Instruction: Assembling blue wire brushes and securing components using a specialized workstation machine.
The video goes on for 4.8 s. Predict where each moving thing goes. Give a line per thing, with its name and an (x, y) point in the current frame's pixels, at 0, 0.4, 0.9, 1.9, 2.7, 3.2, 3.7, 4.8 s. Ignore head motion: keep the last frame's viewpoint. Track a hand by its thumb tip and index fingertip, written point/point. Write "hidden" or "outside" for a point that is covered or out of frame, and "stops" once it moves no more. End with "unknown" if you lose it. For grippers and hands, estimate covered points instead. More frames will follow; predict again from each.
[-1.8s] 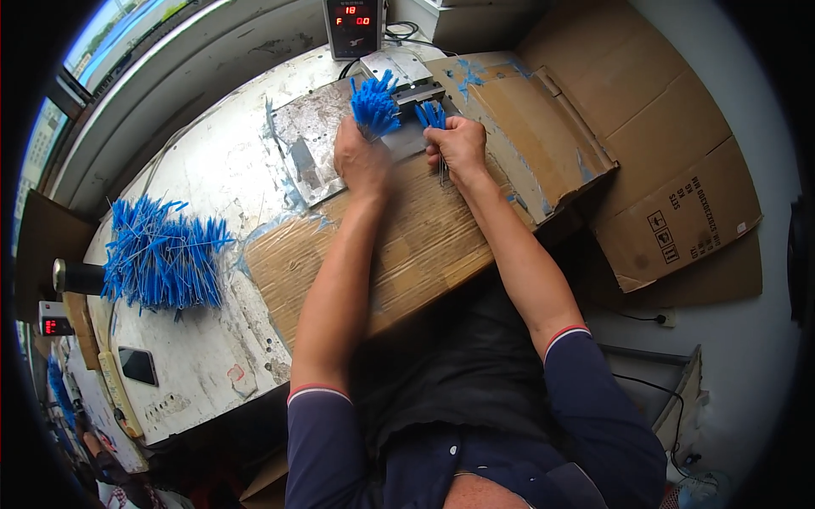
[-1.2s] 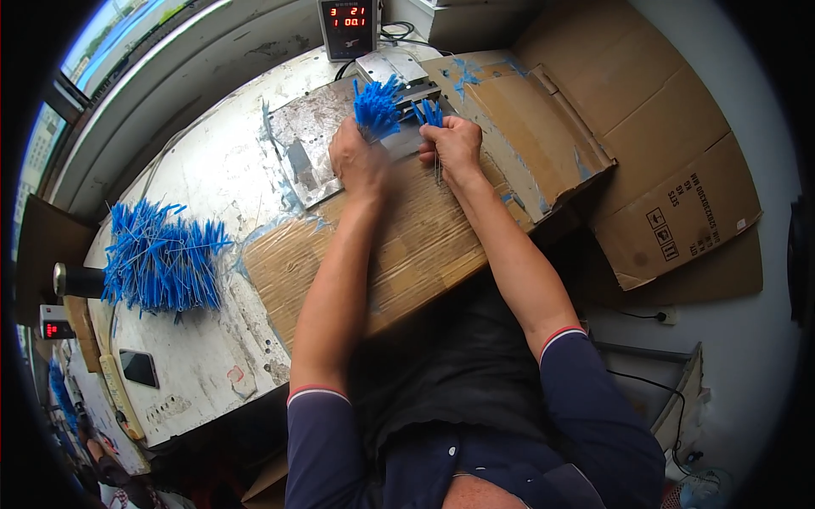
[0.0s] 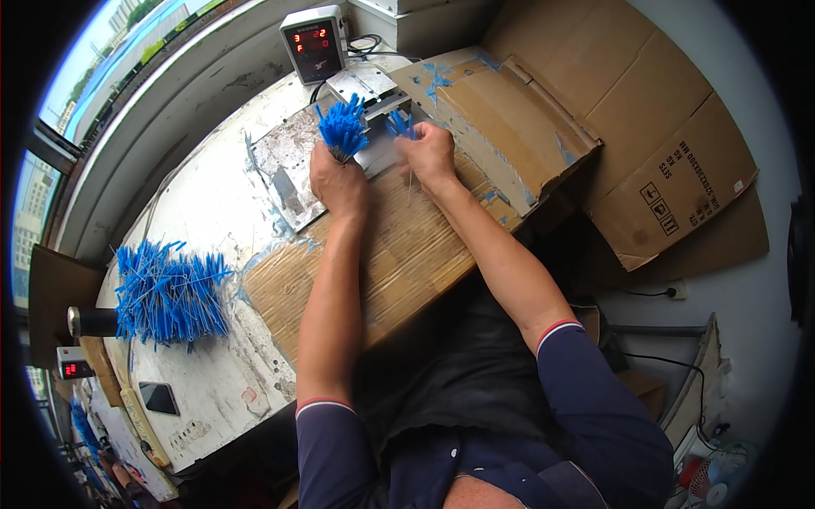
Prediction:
large bundle of blue wire brushes: (341, 131) (358, 132) (364, 133) (345, 129) (360, 129) (373, 134) (346, 129) (382, 132)
small bunch of blue wire brushes: (402, 130) (416, 122) (401, 135) (406, 128) (410, 126) (419, 129) (407, 125) (411, 138)
left hand: (339, 146)/(338, 147) (350, 151)/(348, 148) (352, 153)/(351, 150) (341, 144)/(338, 140) (350, 147)/(345, 142) (353, 153)/(354, 145) (342, 148)/(340, 148) (355, 154)/(356, 146)

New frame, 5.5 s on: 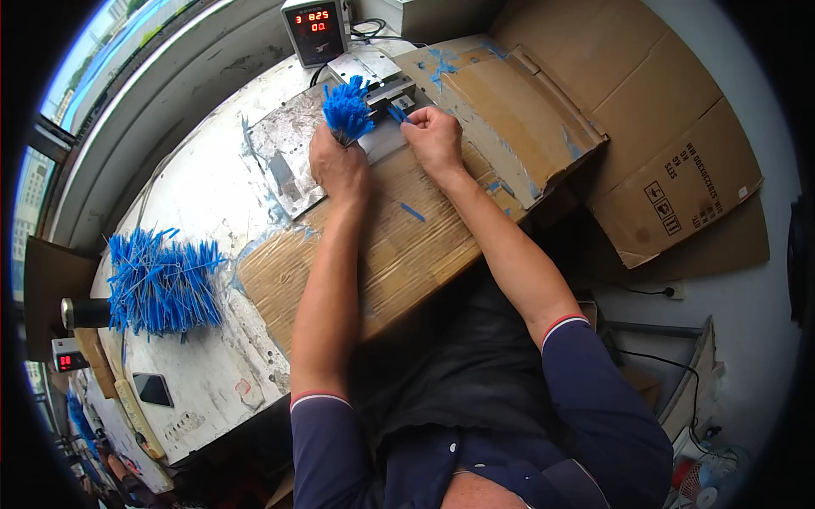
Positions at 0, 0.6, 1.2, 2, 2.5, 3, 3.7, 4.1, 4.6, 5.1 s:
large bundle of blue wire brushes: (346, 113) (374, 118) (345, 115) (365, 119) (369, 118) (345, 115) (306, 122) (310, 123) (338, 119) (368, 122)
single blue wire brush: (411, 211) (411, 211) (411, 211) (411, 211) (420, 212) (417, 219) (397, 166) (392, 120) (377, 120) hidden
left hand: (342, 129)/(338, 128) (353, 142)/(354, 134) (344, 133)/(342, 135) (351, 141)/(349, 138) (353, 142)/(352, 137) (342, 136)/(342, 129) (326, 124)/(321, 127) (329, 124)/(324, 126) (340, 134)/(335, 131) (348, 145)/(350, 136)
right hand: (401, 125)/(406, 124) (417, 131)/(413, 128) (406, 135)/(412, 138) (400, 122)/(407, 129) (405, 195)/(396, 195) (421, 199)/(420, 194) (418, 172)/(422, 169) (405, 132)/(407, 135) (396, 124)/(404, 132) (411, 107)/(413, 121)

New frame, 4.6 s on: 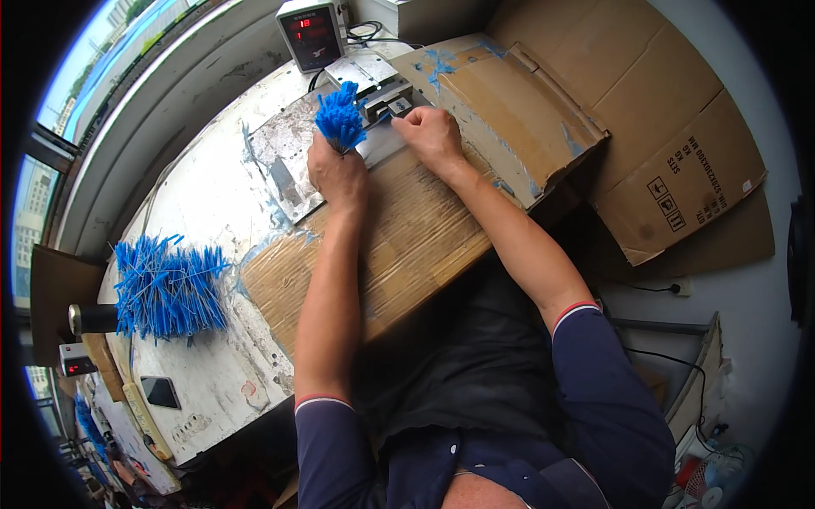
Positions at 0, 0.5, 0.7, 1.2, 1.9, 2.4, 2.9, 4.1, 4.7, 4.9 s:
large bundle of blue wire brushes: (340, 121) (370, 123) (375, 122) (348, 142) (350, 160) (352, 156) (354, 152) (352, 136) (359, 148) (350, 142)
left hand: (343, 136)/(337, 133) (350, 146)/(353, 138) (350, 144)/(353, 137) (372, 157)/(376, 159) (373, 170)/(376, 170) (374, 161)/(368, 151) (364, 162)/(355, 153) (348, 155)/(344, 151) (364, 163)/(357, 157) (355, 159)/(348, 154)
right hand: (398, 125)/(406, 133) (413, 107)/(415, 122) (416, 103)/(414, 122) (356, 89)/(349, 105) (292, 134)/(307, 126) (296, 200)/(304, 172) (315, 193)/(322, 136) (317, 146)/(344, 137) (325, 140)/(344, 146) (319, 126)/(345, 134)

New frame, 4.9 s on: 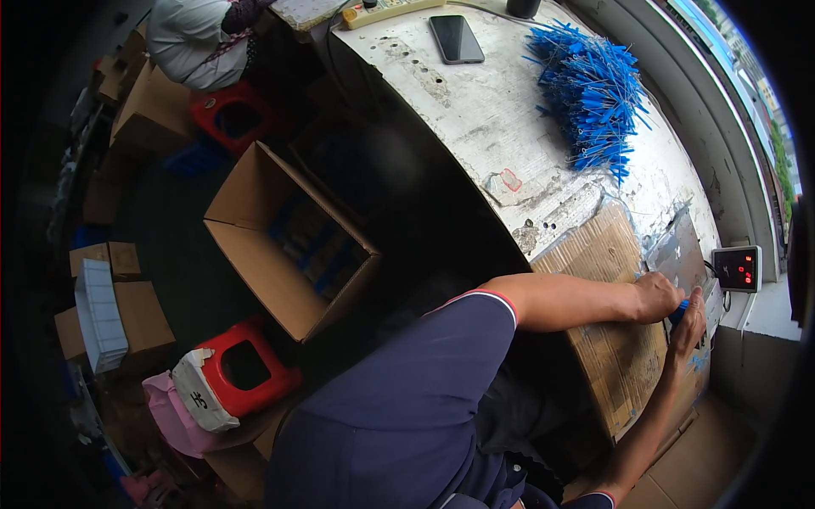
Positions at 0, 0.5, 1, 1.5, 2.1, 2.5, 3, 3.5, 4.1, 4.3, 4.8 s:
large bundle of blue wire brushes: (680, 307) (674, 313) (677, 263) (681, 280) (681, 299) stops
left hand: (667, 308)/(669, 300) (665, 309)/(668, 303) (685, 290)/(674, 285) (681, 298)/(677, 290) (681, 286)/(672, 292) (682, 280)/(674, 288) (682, 278)/(678, 278) (680, 275)/(677, 271) (679, 290)/(676, 288) (681, 288)/(681, 286) (676, 293)/(676, 289)
right hand: (700, 291)/(684, 302) (701, 303)/(682, 305) (667, 295)/(670, 274) (658, 296)/(659, 284) (666, 303)/(668, 289) (671, 304)/(673, 289) stops

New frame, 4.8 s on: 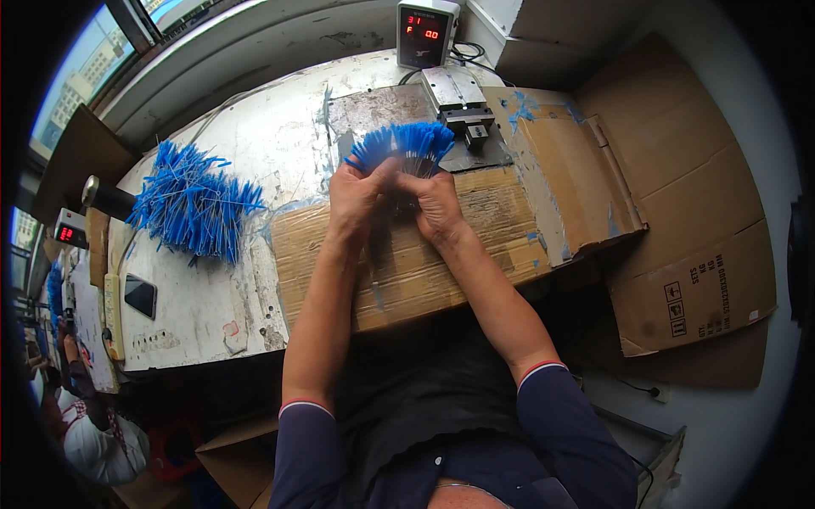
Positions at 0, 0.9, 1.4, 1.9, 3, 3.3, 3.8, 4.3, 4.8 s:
large bundle of blue wire brushes: (401, 151) (397, 153) (395, 155) (392, 157) stops

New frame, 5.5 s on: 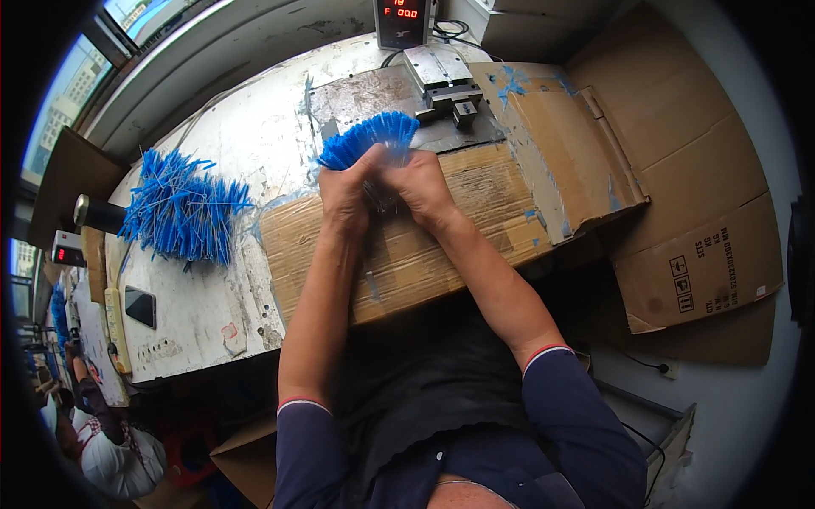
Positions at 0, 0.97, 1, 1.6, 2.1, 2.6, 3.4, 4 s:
left hand: (378, 149)/(370, 137) (360, 143)/(369, 137) (359, 143)/(369, 137) (355, 143)/(368, 134) (368, 145)/(360, 135) (374, 148)/(366, 135) (365, 146)/(367, 133) (371, 150)/(365, 133)

